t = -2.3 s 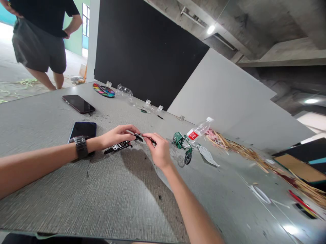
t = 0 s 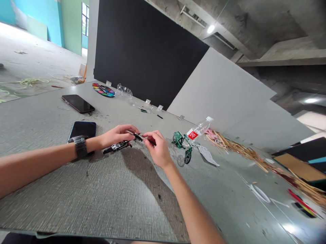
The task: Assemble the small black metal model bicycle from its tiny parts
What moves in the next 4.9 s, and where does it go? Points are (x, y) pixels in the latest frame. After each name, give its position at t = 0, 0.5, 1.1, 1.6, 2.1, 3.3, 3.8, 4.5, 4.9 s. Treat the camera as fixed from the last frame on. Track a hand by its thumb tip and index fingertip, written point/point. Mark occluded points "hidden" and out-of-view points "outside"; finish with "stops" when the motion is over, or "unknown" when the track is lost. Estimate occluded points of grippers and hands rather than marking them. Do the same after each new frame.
right hand: (145, 138)/(143, 137) (146, 136)/(143, 138) (147, 138)/(142, 137) (146, 135)/(142, 138) (146, 137)/(141, 134) (146, 140)/(144, 142) (145, 137)/(142, 146) (145, 138)/(142, 144) (147, 140)/(145, 141)

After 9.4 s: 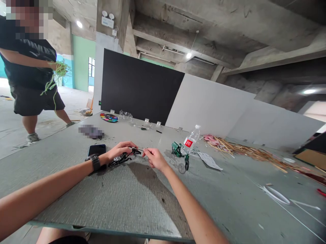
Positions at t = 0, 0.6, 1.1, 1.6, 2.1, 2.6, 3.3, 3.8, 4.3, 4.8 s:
small black-handled screwdriver: (144, 151) (146, 151) (145, 151) (146, 146) (150, 147) (147, 148) (146, 147) (154, 143) (147, 148) (146, 148)
left hand: (132, 150)/(137, 149) (130, 150)/(136, 141) (131, 149)/(135, 142) (132, 144)/(134, 144) (132, 146)/(134, 150) (132, 149)/(134, 153) (133, 148)/(134, 152) stops
right hand: (144, 149)/(144, 157) (139, 157)/(147, 156) (139, 154)/(146, 156) (141, 152)/(147, 153) (142, 155)/(145, 153) (137, 160)/(141, 154) (137, 154)/(147, 154) (146, 149)/(152, 151) (141, 154)/(149, 155) (140, 155)/(148, 155)

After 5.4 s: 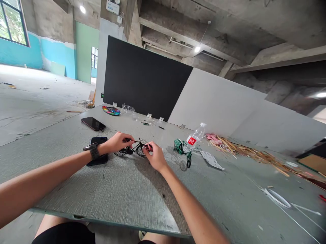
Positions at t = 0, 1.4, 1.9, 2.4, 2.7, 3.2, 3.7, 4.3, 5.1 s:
left hand: (134, 142)/(134, 145) (135, 146)/(134, 148) (136, 145)/(137, 149) (139, 151)/(140, 155) (138, 145)/(140, 150) (138, 146)/(140, 149) (139, 149)/(140, 150) stops
right hand: (144, 148)/(150, 151) (140, 150)/(149, 149) (141, 149)/(147, 150) (142, 150)/(147, 150) (149, 142)/(148, 149) (145, 147)/(144, 152) stops

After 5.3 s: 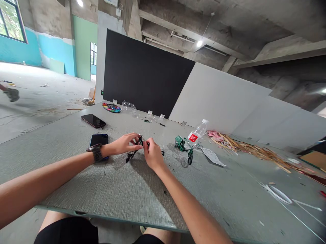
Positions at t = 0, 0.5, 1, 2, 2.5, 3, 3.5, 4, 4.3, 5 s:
left hand: (142, 147)/(140, 143) (141, 147)/(143, 136) (141, 147)/(143, 136) (141, 147)/(143, 136) (140, 147)/(143, 136) (141, 147)/(144, 136) stops

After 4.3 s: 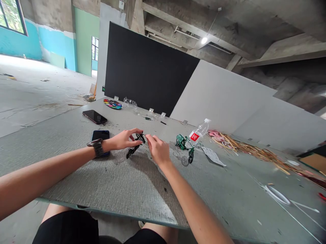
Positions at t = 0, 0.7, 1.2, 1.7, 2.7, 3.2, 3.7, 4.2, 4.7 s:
left hand: (142, 142)/(144, 133) (142, 141)/(144, 131) (142, 141)/(144, 132) (142, 142)/(144, 132) (143, 142)/(144, 131) (142, 141)/(144, 131) (143, 141)/(144, 131) (138, 139)/(141, 128) (134, 143)/(144, 131)
right hand: (148, 140)/(145, 138) (148, 137)/(147, 141) (147, 138)/(147, 141) (146, 140)/(147, 141) (147, 137)/(147, 140) (147, 141)/(146, 141) (147, 137)/(147, 141) (153, 136)/(152, 143) (145, 142)/(147, 143)

